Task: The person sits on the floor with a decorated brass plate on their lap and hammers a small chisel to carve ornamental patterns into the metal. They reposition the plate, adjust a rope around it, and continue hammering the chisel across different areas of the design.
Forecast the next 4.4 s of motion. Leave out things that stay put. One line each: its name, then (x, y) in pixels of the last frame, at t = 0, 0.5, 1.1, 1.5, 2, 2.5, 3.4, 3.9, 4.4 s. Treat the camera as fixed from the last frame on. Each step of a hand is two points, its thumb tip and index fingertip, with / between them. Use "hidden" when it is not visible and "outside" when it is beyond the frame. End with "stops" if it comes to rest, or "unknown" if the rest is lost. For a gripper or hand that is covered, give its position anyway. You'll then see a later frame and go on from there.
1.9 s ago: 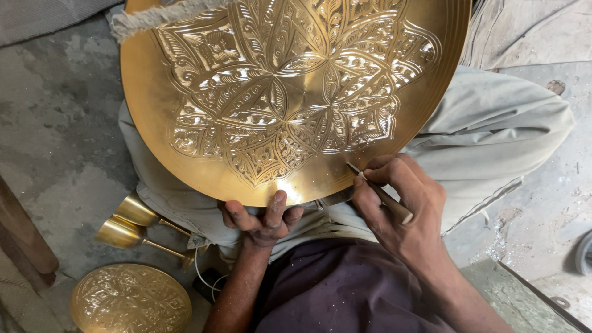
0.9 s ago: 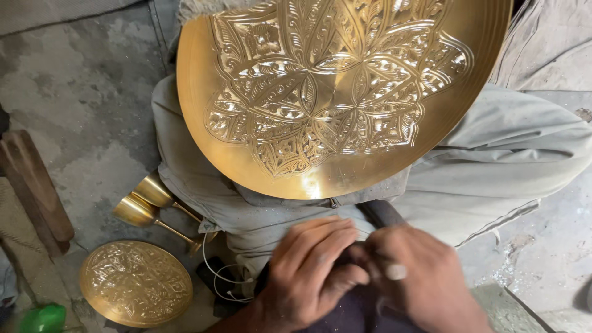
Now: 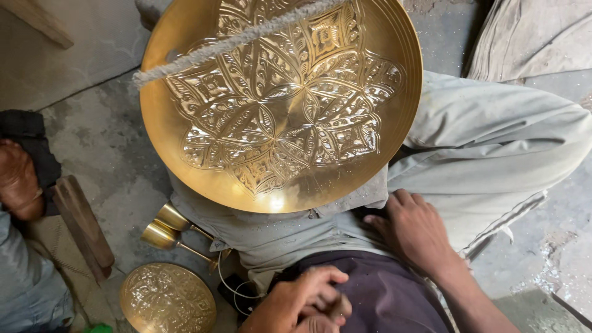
small wooden-handled chisel: (331, 307) (250, 218) (332, 142) (345, 131) (374, 139) (362, 143) (344, 144) (344, 147) (350, 152)
flat wooden mallet stick: (377, 216) (445, 215) (549, 176) (546, 183) (553, 134) (488, 130) (463, 109) (464, 101) (499, 119)
left hand: (334, 317)/(337, 284) (250, 221)/(235, 188) (347, 160)/(340, 137) (363, 157)/(354, 132) (368, 163)/(377, 130) (362, 161)/(363, 139) (357, 164)/(341, 144) (355, 169)/(341, 150) (354, 177)/(346, 148)
right hand: (369, 219)/(391, 206) (447, 246)/(469, 224) (496, 213)/(536, 208) (486, 209)/(521, 202) (482, 187)/(518, 165) (495, 141)/(502, 120) (501, 130)/(496, 91) (492, 138)/(501, 94) (497, 152)/(493, 117)

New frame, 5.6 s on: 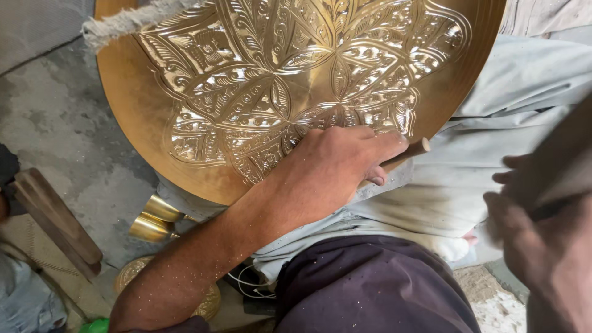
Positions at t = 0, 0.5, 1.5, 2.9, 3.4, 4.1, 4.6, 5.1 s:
small wooden-handled chisel: (401, 157) (400, 170) (267, 165) (287, 153) (287, 159) (284, 162) (287, 169) (290, 175)
flat wooden mallet stick: (553, 166) (484, 181) (488, 34) (421, 61) (393, 72) (338, 39) (307, 55) (287, 64)
left hand: (377, 164)/(395, 151) (375, 167)/(392, 163) (291, 156)/(277, 158) (306, 150)/(285, 153) (305, 154)/(285, 162) (306, 158)/(292, 173) (311, 163)/(295, 179) (314, 168)/(296, 185)
right hand: (495, 198)/(513, 180) (493, 205)/(508, 182) (518, 66)/outside (448, 53)/(415, 23) (449, 40)/outside (431, 43)/outside (399, 46)/outside (411, 41)/(345, 0)

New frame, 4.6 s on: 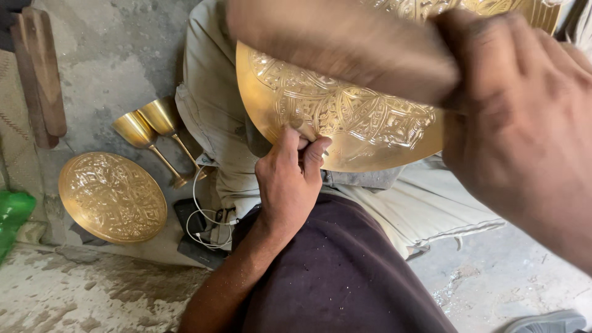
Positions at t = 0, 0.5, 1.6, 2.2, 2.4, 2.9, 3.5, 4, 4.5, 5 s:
small wooden-handled chisel: (308, 134) (306, 141) (266, 136) (400, 134) (401, 136) (397, 133) (385, 135) (379, 137) (382, 140) (380, 144)
flat wooden mallet stick: (388, 54) (372, 52) (462, 140) (515, 233) (528, 226) (481, 180) (480, 175) (473, 168) (472, 174) (462, 183)
left hand: (329, 139)/(309, 145) (328, 144)/(306, 151) (292, 140)/(276, 132) (387, 144)/(419, 122) (385, 142)/(416, 124) (385, 147)/(401, 129) (386, 151)/(391, 125) (381, 150)/(386, 125) (377, 154)/(389, 127) (374, 156)/(389, 134)
right hand: (448, 81)/(446, 29) (456, 82)/(437, 33) (507, 175)/(525, 142) (457, 243)/(495, 229) (468, 233)/(511, 228) (482, 199)/(513, 170) (508, 197)/(520, 174) (504, 190)/(513, 164) (497, 197)/(509, 167) (488, 208)/(497, 185)

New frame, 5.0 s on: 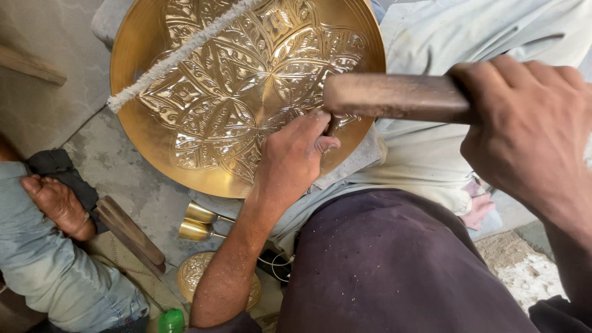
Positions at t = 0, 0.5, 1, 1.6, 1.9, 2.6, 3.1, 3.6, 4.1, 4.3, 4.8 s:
small wooden-handled chisel: (331, 127) (334, 127) (344, 133) (354, 138) (360, 148) (254, 166) (263, 162) (266, 145) (264, 151) (263, 153) (266, 161)
flat wooden mallet stick: (435, 99) (439, 111) (440, 123) (486, 105) (432, 136) (379, 45) (270, 115) (297, 79) (292, 87) (295, 87) (289, 96)
left hand: (336, 138)/(329, 114) (327, 140)/(334, 115) (330, 143)/(345, 118) (331, 146)/(358, 127) (336, 149)/(359, 137) (267, 155)/(253, 157) (274, 150)/(259, 153) (282, 146)/(259, 143) (282, 149)/(263, 151) (281, 149)/(262, 154) (282, 154)/(264, 158)
right hand: (481, 103)/(468, 77) (475, 116)/(464, 92) (474, 134)/(459, 107) (443, 156)/(474, 117) (458, 146)/(448, 122) (423, 52)/(404, 25) (295, 78)/(259, 66) (342, 53)/(296, 37) (341, 54)/(283, 52) (344, 53)/(293, 49) (336, 63)/(284, 56)

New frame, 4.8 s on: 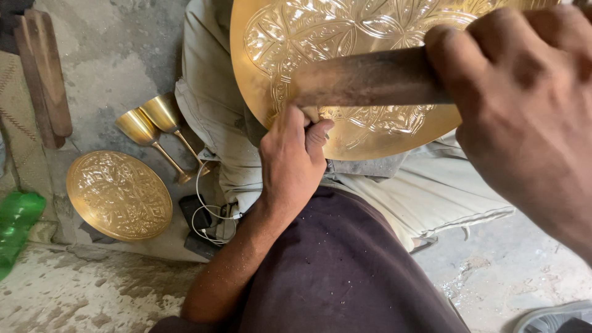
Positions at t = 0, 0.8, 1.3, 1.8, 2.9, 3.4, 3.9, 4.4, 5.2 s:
small wooden-handled chisel: (312, 116) (307, 128) (306, 141) hidden (251, 115) (205, 160) (216, 171) (106, 188) (166, 180)
flat wooden mallet stick: (407, 77) (399, 84) (381, 95) (352, 123) (490, 183) (481, 197) (464, 220) (496, 283) (486, 265)
left hand: (332, 121)/(311, 112) (326, 130)/(307, 133) (327, 138)/(309, 144) (323, 149)/(306, 148) (273, 119)/(256, 108) (224, 163)/(204, 146) (234, 181)/(217, 158) (125, 191)/(102, 175) (183, 186)/(165, 165)
right hand: (471, 82)/(451, 40) (461, 88)/(442, 45) (435, 82)/(413, 39) (433, 102)/(400, 60) (466, 174)/(474, 176) (459, 186)/(473, 185) (442, 217)/(465, 206) (443, 283)/(460, 254) (453, 262)/(462, 251)

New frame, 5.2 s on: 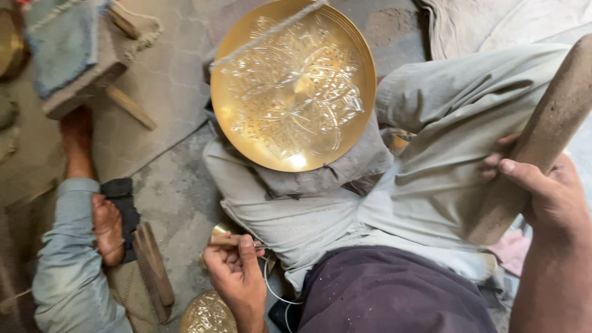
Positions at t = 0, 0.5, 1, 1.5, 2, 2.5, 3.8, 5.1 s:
small wooden-handled chisel: (234, 241) (267, 212) (268, 155) (297, 128) (303, 129) (302, 128) (316, 144) (322, 114)
flat wooden mallet stick: (536, 143) (535, 121) (512, 99) (463, 48) (335, 58) (331, 57) (323, 75) (387, 44)
left hand: (246, 238)/(229, 232) (279, 209)/(264, 205) (279, 152)/(268, 152) (314, 121)/(302, 119) (312, 120)/(303, 120) (313, 120)/(305, 125) (324, 129)/(314, 138) (328, 122)/(316, 113)
right hand: (510, 166)/(509, 153) (513, 136)/(508, 127) (500, 108)/(493, 104) (447, 89)/(467, 61) (362, 26)/(337, 16) (377, 31)/(334, 28) (348, 42)/(324, 40) (396, 64)/(391, 39)

